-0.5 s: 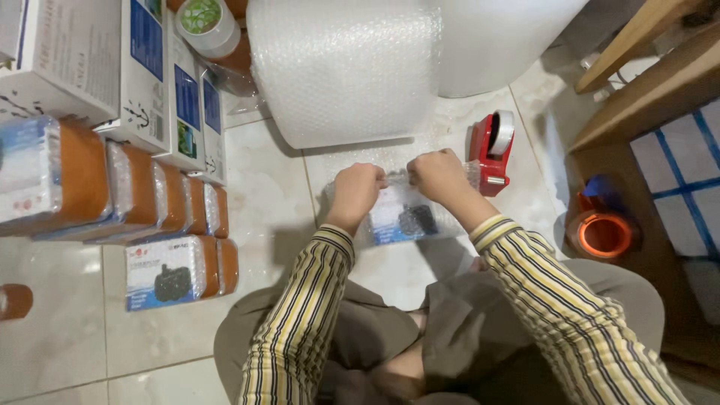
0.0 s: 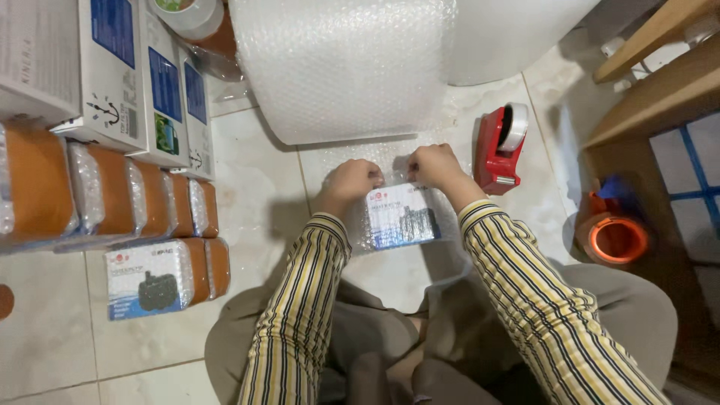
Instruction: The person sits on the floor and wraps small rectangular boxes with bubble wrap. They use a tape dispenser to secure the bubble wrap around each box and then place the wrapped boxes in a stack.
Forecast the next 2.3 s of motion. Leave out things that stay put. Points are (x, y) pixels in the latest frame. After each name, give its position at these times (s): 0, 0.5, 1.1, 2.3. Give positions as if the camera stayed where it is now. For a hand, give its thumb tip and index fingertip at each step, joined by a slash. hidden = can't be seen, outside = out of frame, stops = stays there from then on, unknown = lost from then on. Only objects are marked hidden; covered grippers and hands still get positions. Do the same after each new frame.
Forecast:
small blue and white pump box: (401, 215) (404, 214) (404, 245) (409, 253)
bubble wrap sheet: (396, 197) (402, 198) (401, 225) (401, 233)
red utility knife: hidden (497, 245) (504, 213) (420, 190)
left hand: (382, 182)/(383, 183) (386, 184)/(386, 185) (387, 215)/(388, 216) (395, 222)/(352, 195)
right hand: (410, 178)/(411, 174) (487, 202)/(493, 197) (510, 216)/(502, 203) (438, 192)/(421, 191)

